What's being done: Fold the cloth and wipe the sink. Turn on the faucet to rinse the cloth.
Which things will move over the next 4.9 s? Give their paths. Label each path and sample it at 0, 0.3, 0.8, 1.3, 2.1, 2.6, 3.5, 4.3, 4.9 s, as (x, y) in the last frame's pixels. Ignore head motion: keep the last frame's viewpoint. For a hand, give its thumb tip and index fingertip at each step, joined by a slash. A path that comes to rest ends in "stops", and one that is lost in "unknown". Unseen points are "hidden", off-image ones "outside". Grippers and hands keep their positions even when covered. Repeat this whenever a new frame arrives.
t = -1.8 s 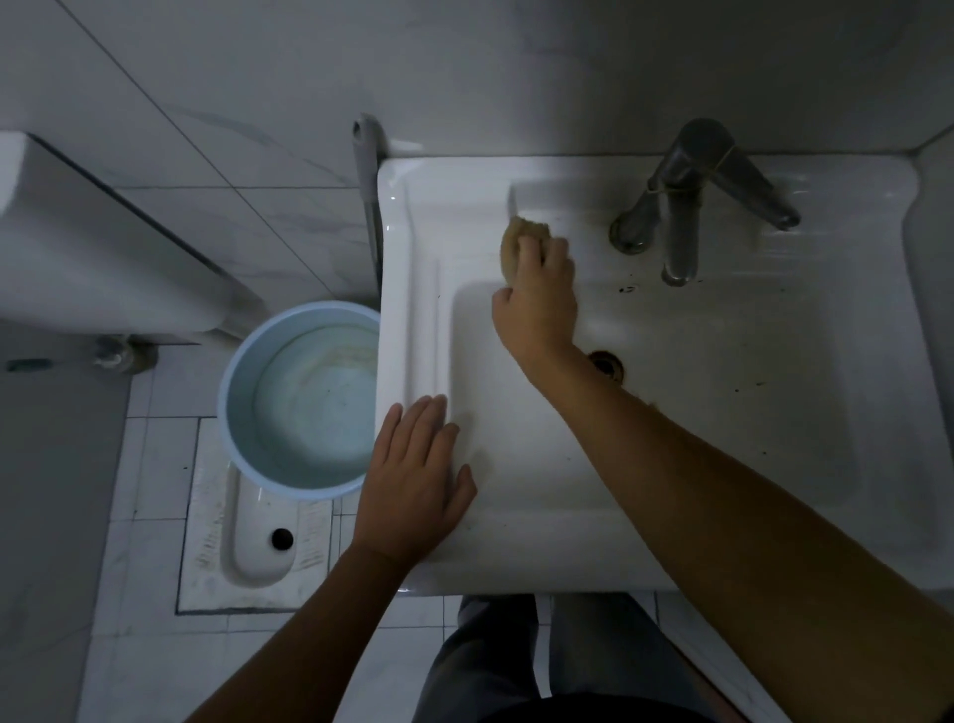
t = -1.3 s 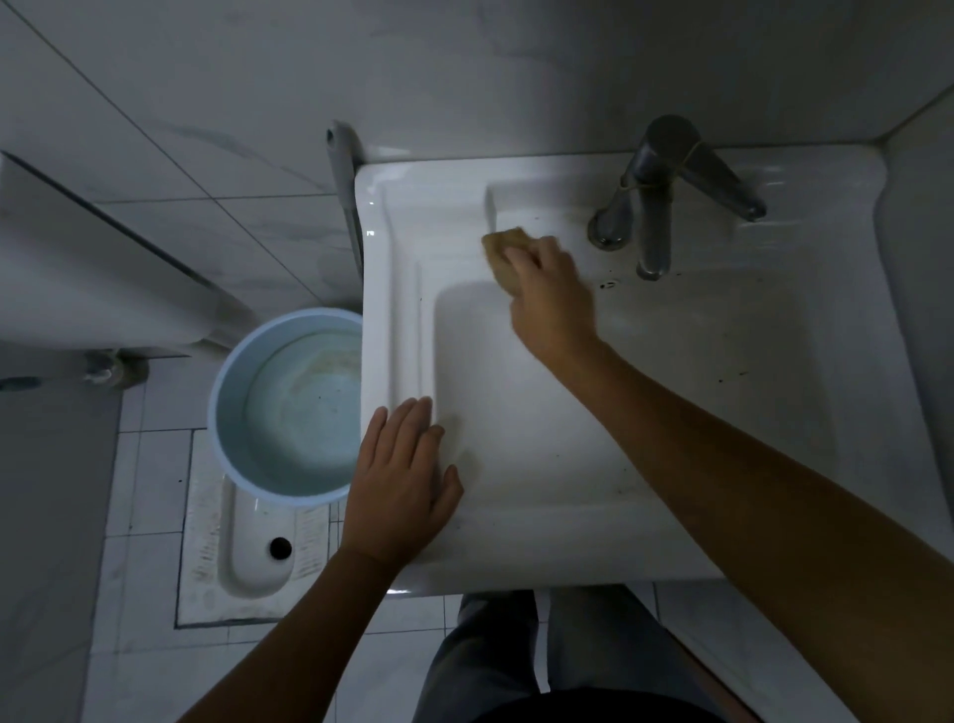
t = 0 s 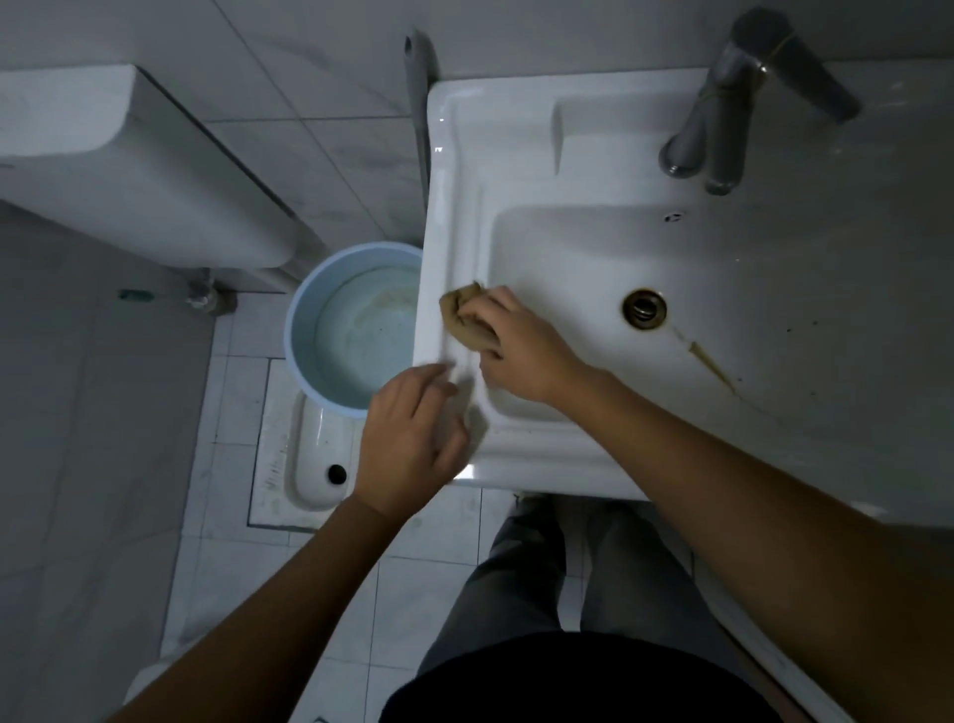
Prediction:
brown cloth: (465, 316) (470, 426) (710, 442) (944, 396) (928, 131) (778, 144) (764, 375) (837, 365) (825, 331)
metal faucet lever handle: (806, 73) (806, 73) (806, 73) (806, 73) (806, 73) (806, 73) (806, 73) (806, 73) (811, 93)
left hand: (455, 417)/(449, 392) (440, 465)/(423, 435) (551, 485)/(544, 445) (567, 481)/(556, 447) (570, 474)/(554, 442) (569, 473)/(553, 438) (577, 471)/(558, 439) (736, 202)/(709, 161) (809, 135)/(789, 96)
right hand: (489, 358)/(464, 323) (506, 452)/(468, 429) (728, 492)/(712, 450) (922, 456)/(939, 407) (898, 176)/outside (772, 187)/(802, 133) (754, 358)/(762, 383) (843, 317)/(824, 372) (844, 325)/(819, 319)

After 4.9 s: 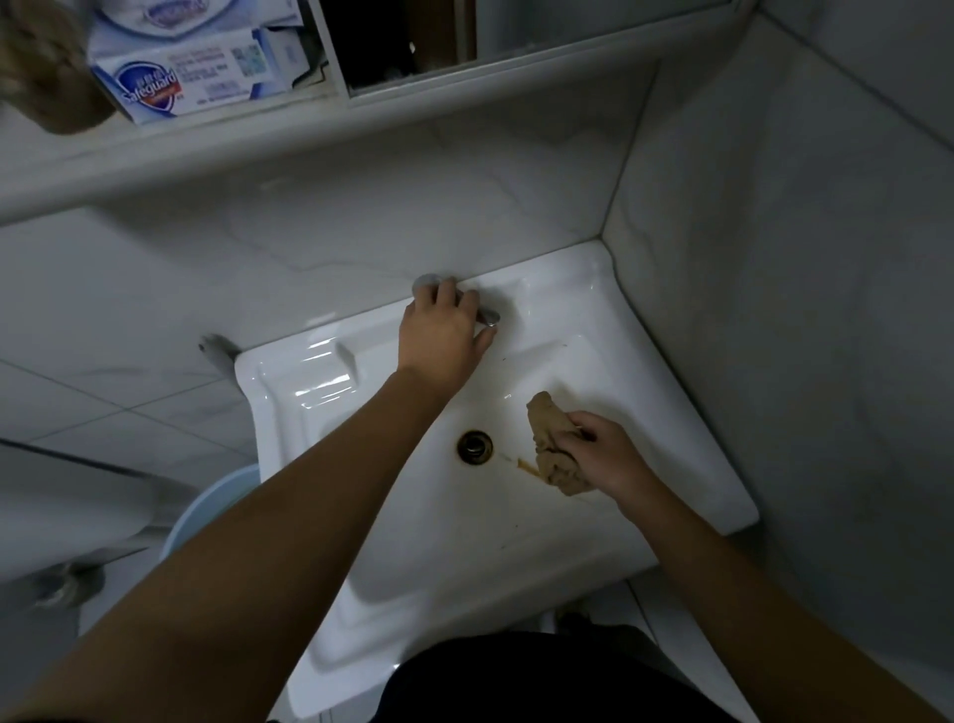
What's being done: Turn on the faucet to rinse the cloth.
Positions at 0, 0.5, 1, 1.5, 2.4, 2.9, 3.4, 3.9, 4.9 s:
brown cloth: (555, 444) (552, 449) (550, 446) (544, 441) (472, 426) (462, 411) (458, 416) (466, 415) (467, 412)
left hand: (484, 333)/(465, 314) (485, 317)/(460, 308) (479, 311)/(458, 301) (477, 314)/(460, 285) (450, 417)/(458, 410) (429, 408)/(436, 407) (409, 394)/(417, 397) (476, 399)/(455, 404) (445, 393)/(458, 382)
right hand: (560, 437)/(549, 436) (558, 440)/(548, 439) (553, 438)/(542, 438) (550, 434)/(537, 433) (472, 396)/(467, 405) (478, 391)/(487, 391) (471, 392)/(469, 392) (468, 385)/(455, 370) (474, 381)/(475, 382)

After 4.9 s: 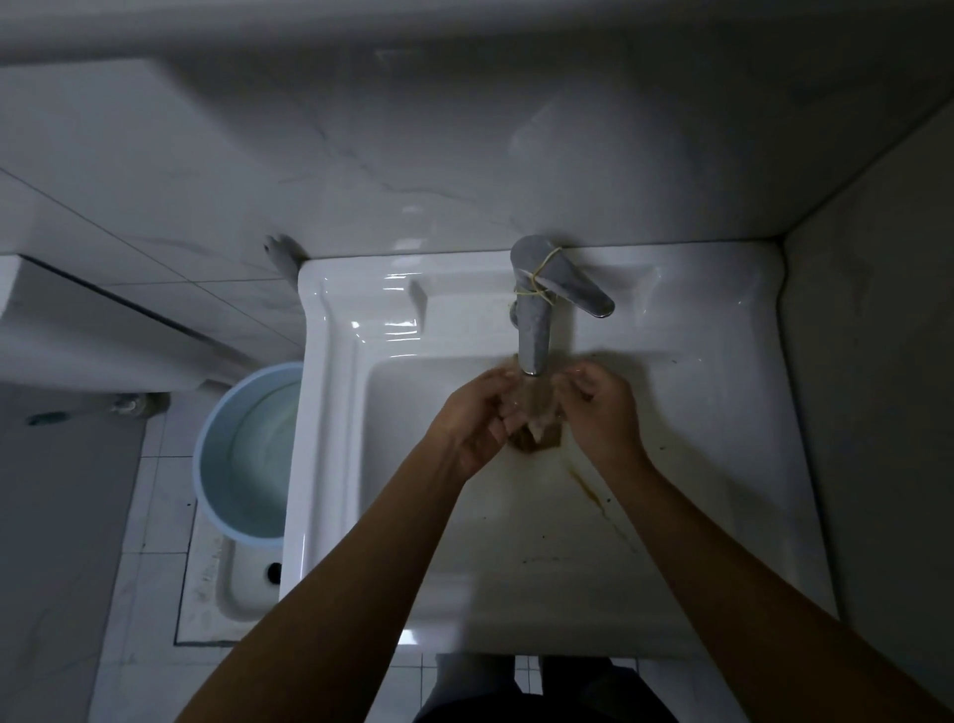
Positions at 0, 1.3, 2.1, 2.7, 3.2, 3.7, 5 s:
brown cloth: (534, 414) (534, 410) (550, 413) (557, 396) (556, 411) (539, 418) (510, 407)
left hand: (516, 385)/(534, 374) (498, 381)/(511, 384) (516, 399)/(520, 394) (489, 368)/(496, 372) (518, 379)/(527, 385) (542, 393)/(556, 396) (507, 377)/(515, 408)
right hand: (553, 381)/(554, 385) (556, 376)/(544, 377) (576, 392)/(559, 382) (574, 373)/(570, 370) (566, 362)/(553, 361) (574, 358)/(568, 366) (523, 396)/(532, 400)

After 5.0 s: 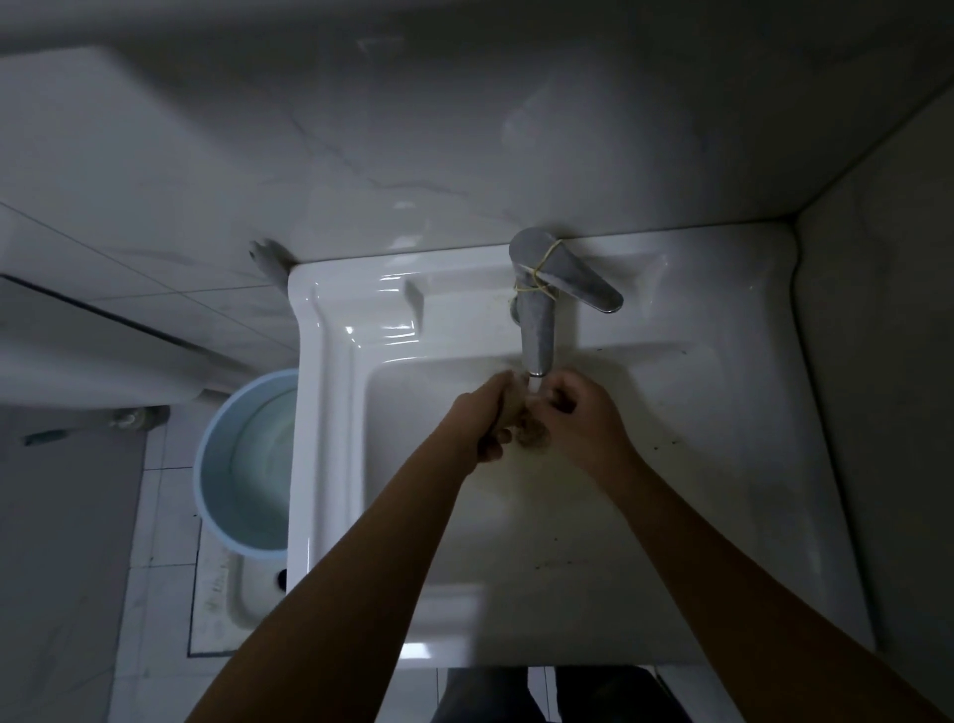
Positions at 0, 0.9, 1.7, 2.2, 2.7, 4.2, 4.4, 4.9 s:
brown cloth: (516, 408) (534, 416) (537, 403) (567, 402) (542, 422) (517, 424) (510, 444) (477, 512)
left hand: (511, 377)/(521, 408) (509, 411)/(517, 418) (454, 400)/(473, 390) (532, 377)/(557, 385) (523, 377)/(532, 378) (495, 396)/(504, 403) (486, 423)/(492, 425) (454, 500)/(460, 489)
right hand: (528, 396)/(539, 400) (556, 382)/(542, 382) (596, 384)/(558, 385) (592, 357)/(567, 364) (549, 366)/(530, 381) (611, 313)/(597, 326) (617, 299)/(597, 331) (576, 436)/(569, 454)

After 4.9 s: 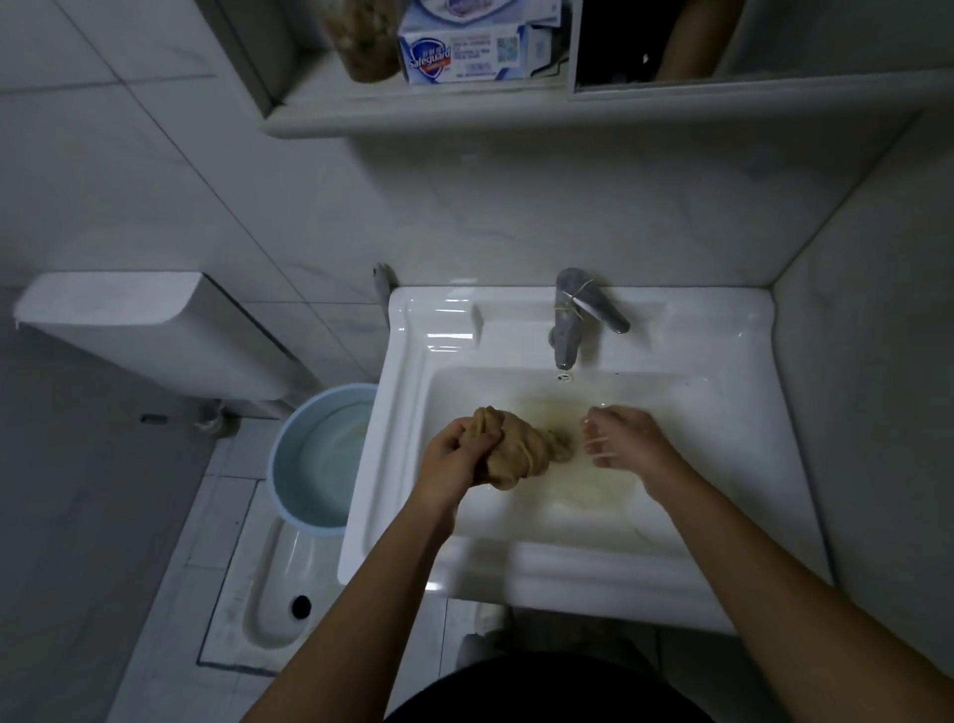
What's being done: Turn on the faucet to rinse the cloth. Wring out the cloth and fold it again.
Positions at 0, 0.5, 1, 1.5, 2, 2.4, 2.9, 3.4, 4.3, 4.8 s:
brown cloth: (510, 447) (535, 436) (508, 439) (512, 442) (515, 444) (524, 427) (541, 401) (550, 427) (556, 453) (530, 485)
left hand: (495, 431)/(499, 433) (516, 430)/(500, 387) (501, 472)/(501, 444) (490, 466)/(514, 401) (518, 458)/(514, 425) (517, 456)/(508, 453) (530, 407)/(534, 376) (552, 439)/(532, 439) (554, 470)/(542, 466) (516, 505)/(510, 464)
right hand: (589, 412)/(582, 426) (543, 420)/(536, 420) (501, 462)/(504, 427) (517, 458)/(517, 457) (511, 479)/(532, 473) (528, 446)/(545, 435) (542, 420)/(551, 425) (557, 435)/(578, 431) (569, 462)/(571, 445) (557, 476)/(558, 524)

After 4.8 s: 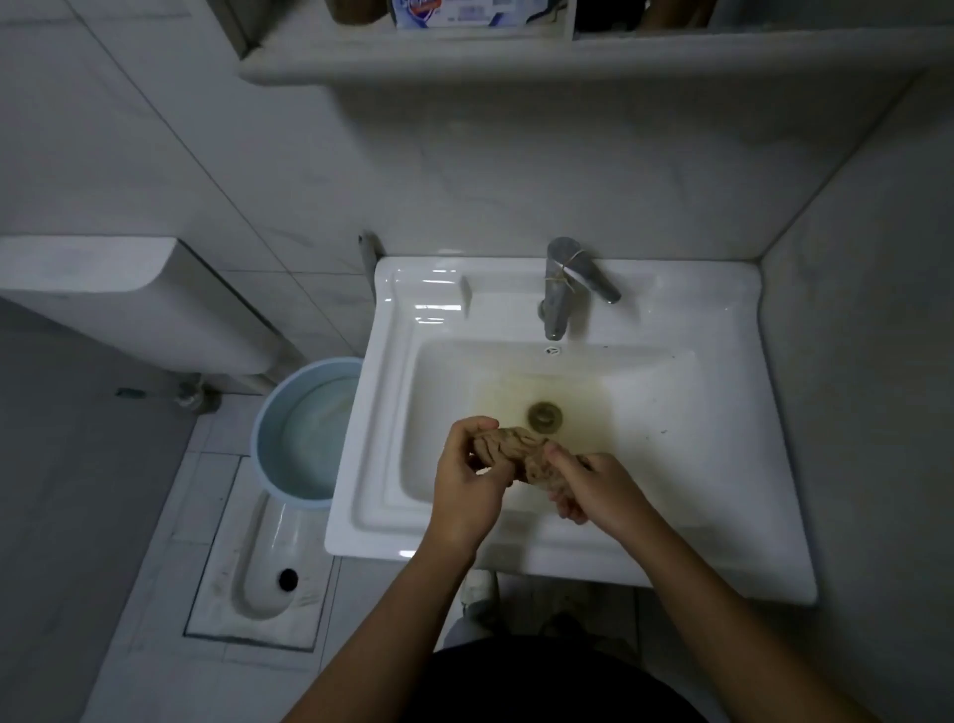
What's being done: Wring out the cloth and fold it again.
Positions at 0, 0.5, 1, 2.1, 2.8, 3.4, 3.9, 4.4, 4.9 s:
brown cloth: (519, 453) (478, 470) (485, 427) (452, 436) (460, 421) (474, 434) (498, 321) (481, 358) (483, 375)
left hand: (505, 473)/(500, 432) (451, 468)/(430, 439) (439, 457)/(445, 462) (446, 374)/(445, 387) (438, 372)/(438, 384) (460, 411)/(437, 411) (452, 309)/(435, 314) (421, 295)/(424, 298) (392, 280)/(387, 303)
right hand: (546, 444)/(546, 492) (502, 459)/(501, 462) (527, 418)/(518, 430) (474, 410)/(469, 400) (492, 404)/(491, 410) (515, 389)/(520, 402) (533, 291)/(538, 300) (558, 347)/(566, 349) (575, 375)/(586, 378)

